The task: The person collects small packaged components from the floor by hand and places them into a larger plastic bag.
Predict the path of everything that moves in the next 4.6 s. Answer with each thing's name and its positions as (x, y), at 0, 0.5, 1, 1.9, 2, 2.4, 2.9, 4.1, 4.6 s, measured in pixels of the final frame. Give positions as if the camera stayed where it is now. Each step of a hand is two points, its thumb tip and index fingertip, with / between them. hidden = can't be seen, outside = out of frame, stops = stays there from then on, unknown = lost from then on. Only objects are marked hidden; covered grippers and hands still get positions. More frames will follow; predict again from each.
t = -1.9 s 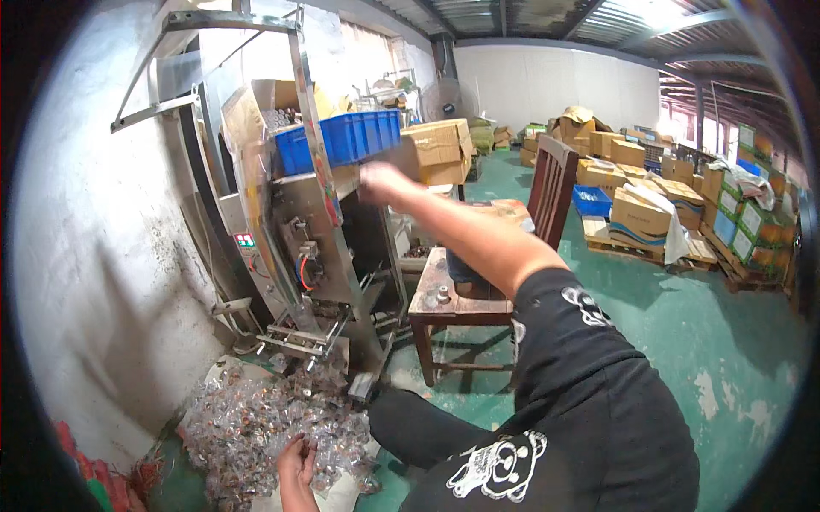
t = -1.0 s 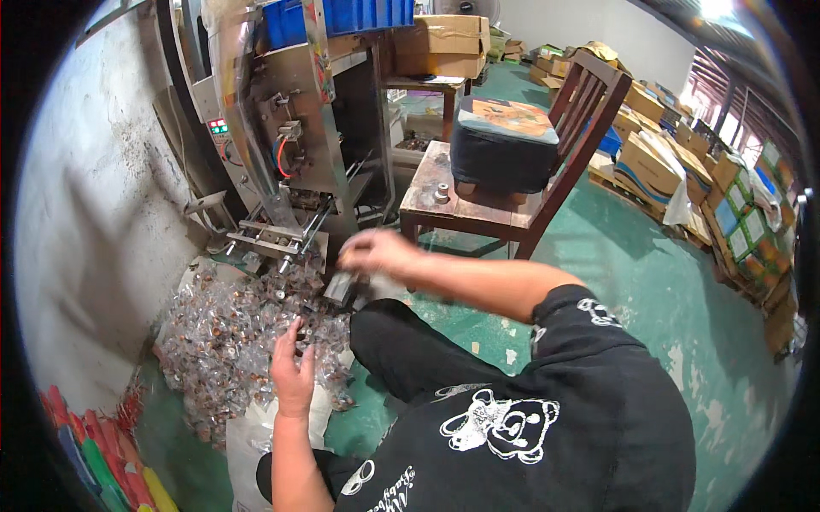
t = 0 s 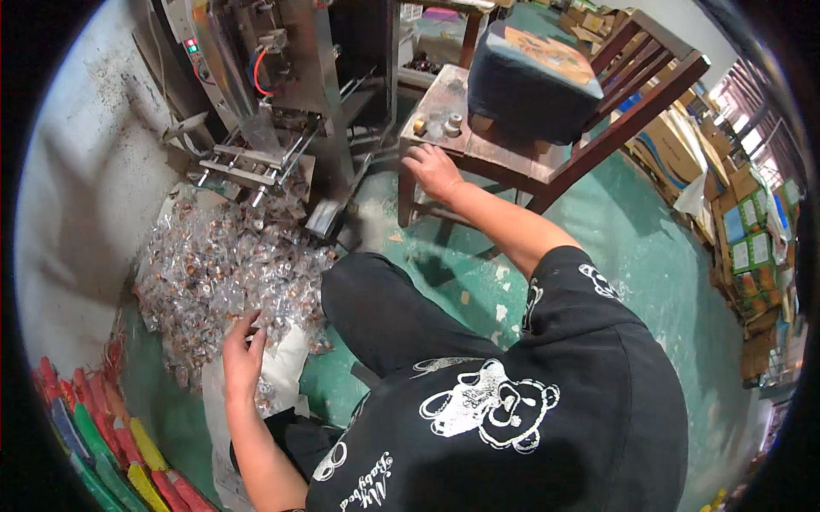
large translucent plastic bag: (254, 403) (254, 403) (254, 403) (254, 403) (254, 403) (254, 403) (254, 403) (254, 403) (226, 447)
left hand: (262, 333)/(256, 312) (252, 366)/(249, 354) (258, 360)/(258, 353) (267, 368)/(265, 365) (267, 373)/(265, 372) (276, 373)/(268, 375) (289, 376)/(283, 377) (216, 419)/(212, 406) (240, 400)/(216, 396)
right hand: (413, 170)/(406, 160) (452, 277)/(455, 271) (439, 244)/(443, 226) (430, 220)/(432, 208) (421, 218)/(422, 202) (417, 214)/(418, 206) (428, 214)/(428, 212) (472, 144)/(470, 126) (310, 208)/(316, 192)

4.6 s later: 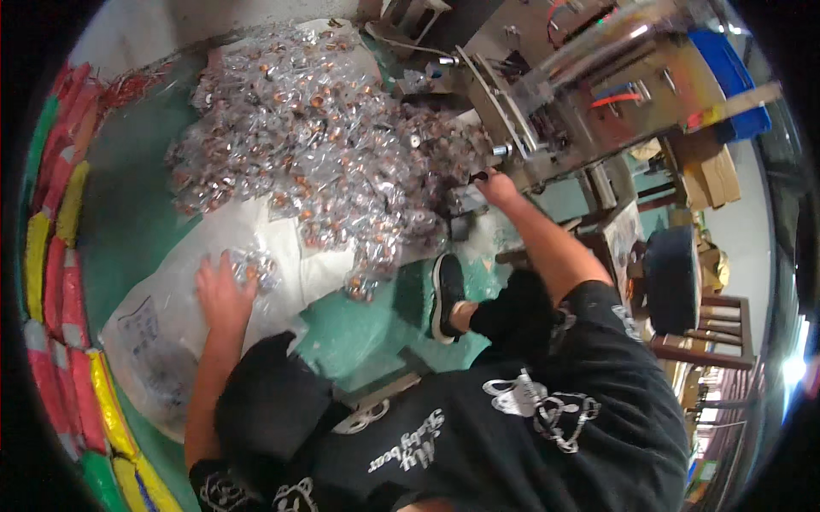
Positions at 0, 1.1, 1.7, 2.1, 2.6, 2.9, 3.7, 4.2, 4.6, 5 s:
handful of clear component packets: hidden hidden (397, 163) (272, 256) (236, 266) hidden hidden hidden hidden hidden
handful of clear component packets: hidden hidden hidden hidden (300, 221) (304, 238) (231, 264) hidden hidden hidden
handful of clear component packets: hidden hidden hidden hidden hidden hidden hidden (290, 201) (266, 237) (231, 263)
left hand: (246, 278)/(222, 250) (221, 266)/(210, 256) (217, 266)/(211, 257) (213, 266)/(211, 258) (210, 274)/(210, 267) (212, 275)/(213, 268) (200, 280)/(198, 273) (190, 280)/(194, 272) (198, 278)/(201, 269) (192, 284)/(194, 277)
right hand: (473, 183)/(485, 175) (438, 146)/(439, 159) (391, 174)/(406, 157) (283, 253)/(271, 237) (314, 253)/(288, 230) (323, 256)/(299, 253) (257, 221)/(250, 212) (313, 222)/(290, 203) (277, 248)/(271, 230) (297, 185)/(290, 181)

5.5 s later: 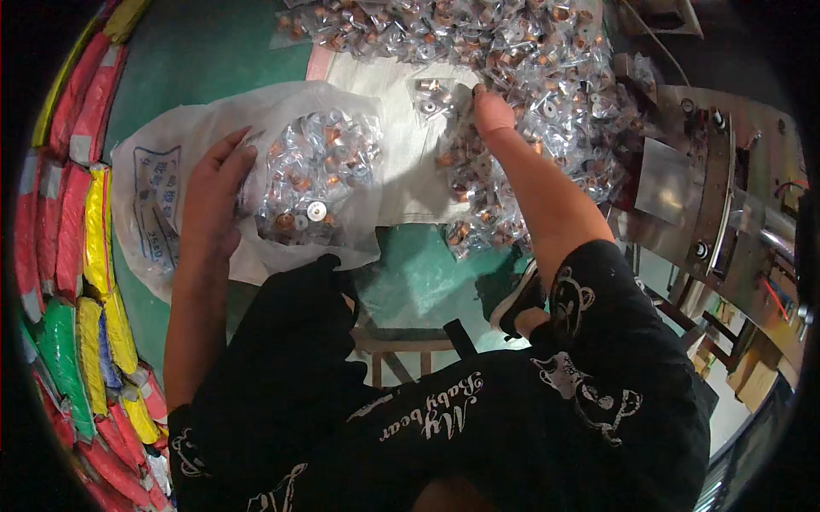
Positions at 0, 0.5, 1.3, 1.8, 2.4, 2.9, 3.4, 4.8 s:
large translucent plastic bag: (237, 186) (230, 198) (234, 191) (297, 168) (239, 199) (219, 202) (210, 200) (222, 200)
copper and silver fitting: hidden hidden (525, 214) (674, 381) (672, 363) hidden hidden hidden
handful of clear component packets: hidden hidden hidden hidden hidden (503, 198) (484, 171) (326, 163)
clear component packet: (432, 97) (432, 97) (432, 97) (432, 97) (432, 97) (432, 97) (432, 97) (427, 120)
left hand: (251, 148)/(257, 132) (254, 152)/(261, 134) (257, 160)/(263, 131) (262, 142)/(269, 118) (246, 172)/(243, 139) (284, 151)/(293, 131) (276, 168)/(281, 150) (255, 159)/(262, 140)
right hand: (476, 98)/(479, 96) (336, 151)/(329, 142) (530, 229)/(520, 212) (671, 375)/(673, 378) (675, 361)/(678, 365) (593, 264)/(599, 259) (492, 198)/(493, 142) (436, 173)/(419, 131)

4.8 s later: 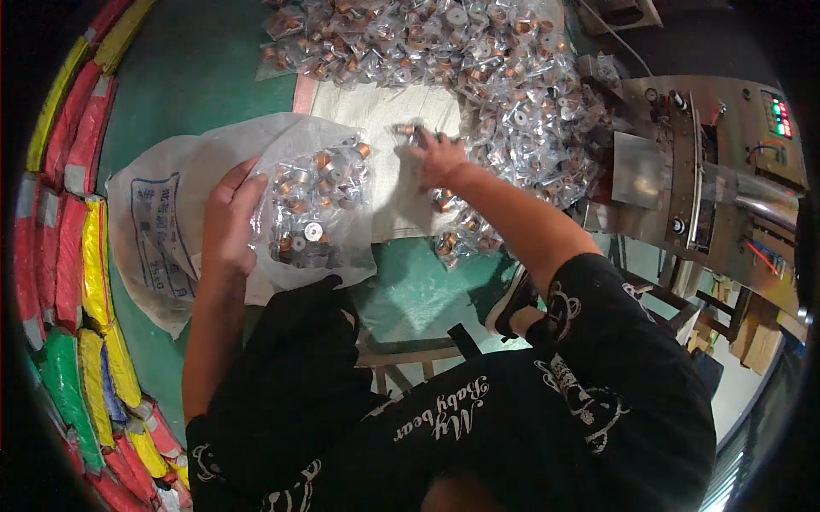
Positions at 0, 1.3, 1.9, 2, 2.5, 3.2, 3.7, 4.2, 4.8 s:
large translucent plastic bag: (231, 215) (232, 219) (236, 226) (239, 223) (238, 223) (231, 225) (227, 228) (223, 223) (201, 237)
handful of clear component packets: (459, 243) (460, 237) (447, 188) (380, 180) (337, 178) hidden hidden hidden hidden
handful of clear component packets: hidden hidden hidden hidden (444, 203) (329, 203) (307, 186) hidden hidden
left hand: (262, 177)/(266, 160) (255, 179)/(261, 162) (263, 179)/(270, 162) (262, 176)/(271, 160) (256, 178)/(262, 163) (265, 181)/(273, 165) (260, 206)/(269, 198) (233, 196)/(246, 194) (219, 214)/(219, 192)
right hand: (424, 187)/(406, 149) (471, 256)/(450, 249) (437, 183)/(439, 164) (377, 179)/(383, 151) (456, 246)/(434, 210) (364, 222)/(361, 178) (323, 172)/(321, 162) (380, 193)/(384, 194) (347, 208)/(350, 221)

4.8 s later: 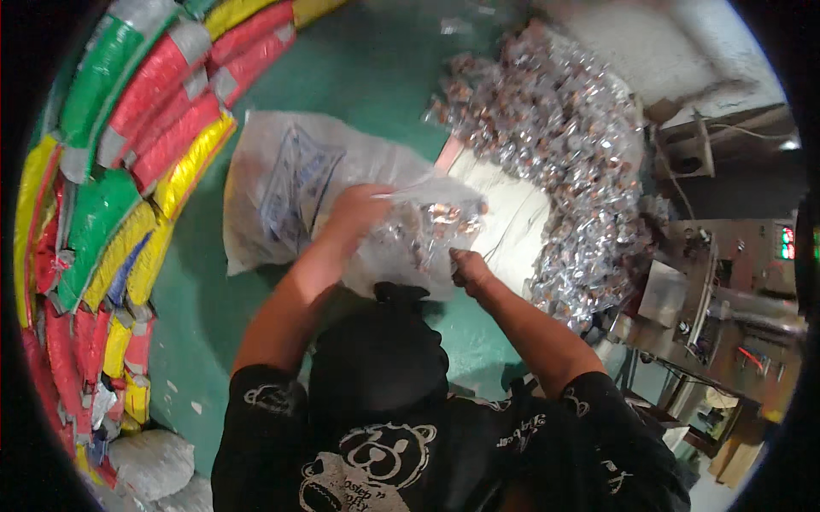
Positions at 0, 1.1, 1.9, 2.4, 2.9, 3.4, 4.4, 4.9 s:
large translucent plastic bag: (340, 205) (354, 204) (412, 216) (434, 218) (433, 213) (437, 219) (445, 219) (446, 204)
handful of clear component packets: hidden hidden hidden (583, 227) (563, 231) (508, 223) (504, 223) hidden
handful of clear component packets: hidden hidden hidden hidden hidden hidden (541, 212) (509, 217)
left hand: (389, 193)/(387, 181) (322, 99)/(342, 109) (491, 174)/(488, 182) (487, 178)/(489, 182) (489, 179)/(492, 183) (490, 179)/(499, 188) (498, 181)/(510, 196) (501, 181)/(503, 190)
right hand: (453, 247)/(450, 258) (504, 236)/(502, 254) (471, 297)/(468, 297) (569, 232)/(589, 211) (558, 247)/(562, 233) (506, 234)/(515, 206) (509, 229)/(527, 209) (571, 239)/(573, 237)

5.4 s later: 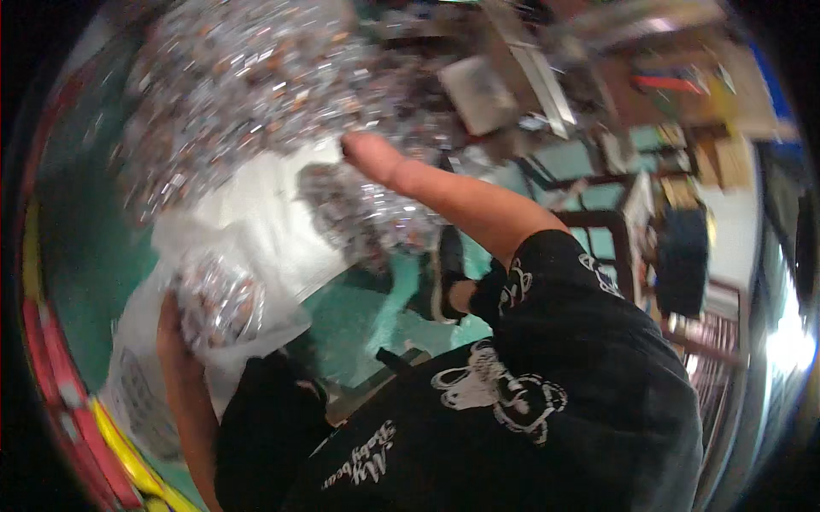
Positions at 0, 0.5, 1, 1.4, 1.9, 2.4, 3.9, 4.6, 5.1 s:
large translucent plastic bag: (186, 333) (213, 358) (206, 328) (206, 328) (206, 328) (211, 335) (314, 280) stops
copper and silver fitting: (346, 146) (548, 321) (614, 298) (645, 286) (647, 301) (643, 306) (445, 227) (461, 253) (451, 247)
copper and silver fitting: hidden hidden hidden hidden (322, 208) (322, 208) (427, 237) (451, 246) hidden
clear component packet: hidden hidden hidden (314, 179) (292, 219) (218, 319) hidden hidden hidden
handful of clear component packets: hidden hidden hidden hidden hidden hidden hidden (332, 246) (253, 276)
left hand: (168, 299)/(184, 283) (235, 261)/(234, 217) (342, 221)/(327, 169) (342, 203)/(334, 176) (283, 218)/(279, 209) (202, 397)/(196, 369) (425, 251)/(417, 223) (326, 250)/(327, 230) (246, 270)/(247, 263)
right hand: (347, 157)/(349, 151) (541, 334)/(542, 309) (607, 327)/(600, 297) (624, 296)/(624, 289) (643, 327)/(635, 312) (641, 327)/(633, 321) (450, 216)/(432, 225) (443, 233)/(442, 243) (444, 229)/(445, 239)

